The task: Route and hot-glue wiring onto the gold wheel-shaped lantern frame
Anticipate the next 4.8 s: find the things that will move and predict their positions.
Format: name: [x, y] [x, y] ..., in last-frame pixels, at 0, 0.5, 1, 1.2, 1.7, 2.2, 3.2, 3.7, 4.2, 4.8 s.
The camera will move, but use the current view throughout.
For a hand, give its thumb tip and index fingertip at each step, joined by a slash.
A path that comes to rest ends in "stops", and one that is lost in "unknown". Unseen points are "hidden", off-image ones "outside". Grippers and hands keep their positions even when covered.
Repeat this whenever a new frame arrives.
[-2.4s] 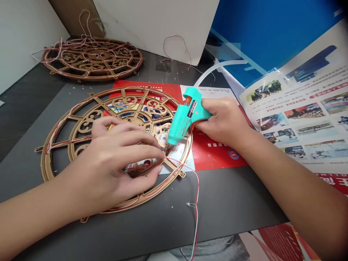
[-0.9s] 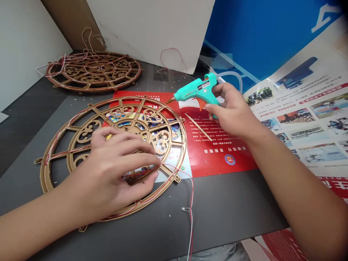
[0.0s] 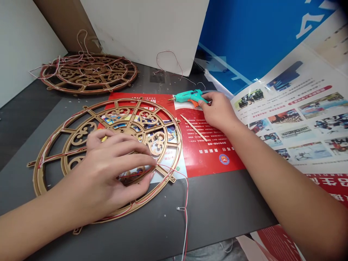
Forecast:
red and white LED wire: [187, 185] [184, 190] [183, 182] [183, 179] [185, 179] [186, 182] [187, 181] [187, 183] [189, 183] [188, 179]
left hand: [150, 168]/[156, 171] [148, 164]/[153, 166] [149, 164]/[153, 164] [149, 163]/[153, 164] [152, 165]/[155, 168] stops
right hand: [198, 102]/[196, 99] [146, 173]/[168, 168] [164, 156]/[167, 168] [164, 153]/[160, 162] [166, 151]/[162, 164] [167, 157]/[165, 169] [162, 153]/[170, 165] [160, 162]/[158, 163] [166, 162]/[162, 169] [170, 162]/[170, 171]

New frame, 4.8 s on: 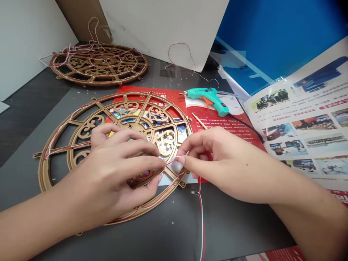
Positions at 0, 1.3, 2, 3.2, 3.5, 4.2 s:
red and white LED wire: [200, 184] [211, 190] [208, 190] [207, 186] [212, 192] [215, 199]
left hand: [160, 164]/[164, 170] [153, 169]/[166, 170] [157, 170]/[167, 169] [160, 168]/[164, 175] [158, 168]/[160, 176] [159, 170]/[160, 177]
right hand: [179, 163]/[179, 173] [170, 148]/[178, 161] [172, 150]/[174, 157] [172, 156]/[168, 154] [175, 159]/[169, 169] [172, 159]/[169, 172]

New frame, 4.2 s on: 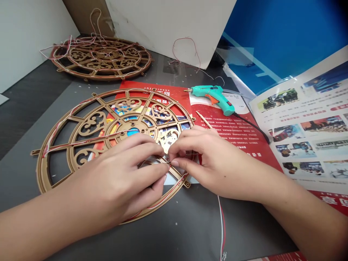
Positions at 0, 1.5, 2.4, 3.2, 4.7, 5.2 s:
thin wooden stick: [206, 122] [193, 135] [191, 141] [191, 141] [191, 139] [188, 140]
red and white LED wire: [220, 201] [217, 192] [220, 204] [219, 204] [219, 205] [221, 208]
right hand: [175, 158]/[172, 171] [161, 154]/[181, 160] [164, 154]/[183, 164] [162, 156]/[180, 165] [170, 146]/[186, 165] [170, 146]/[191, 162]

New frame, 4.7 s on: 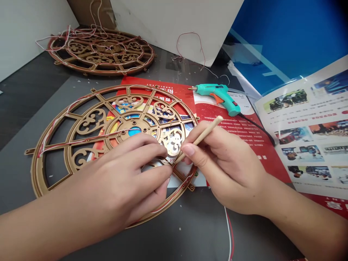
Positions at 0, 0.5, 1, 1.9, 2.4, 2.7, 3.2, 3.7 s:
thin wooden stick: [198, 141] [195, 142] [195, 141] [198, 135] [190, 141] [186, 150] [199, 136] [200, 135]
red and white LED wire: [226, 210] [226, 212] [225, 211] [225, 210] [223, 215] [226, 218] [219, 206] hidden
left hand: [165, 173]/[161, 181] [161, 173]/[162, 180] [161, 172]/[165, 179] [159, 172]/[168, 175] [165, 174]/[161, 183] [166, 173]/[162, 182] [167, 174]/[169, 177] unknown
right hand: [175, 147]/[192, 167] [175, 146]/[199, 165] [175, 149]/[192, 163] [174, 140]/[187, 151] [170, 149]/[192, 166] [168, 156]/[183, 176] [173, 154]/[181, 155] [171, 150]/[189, 155]

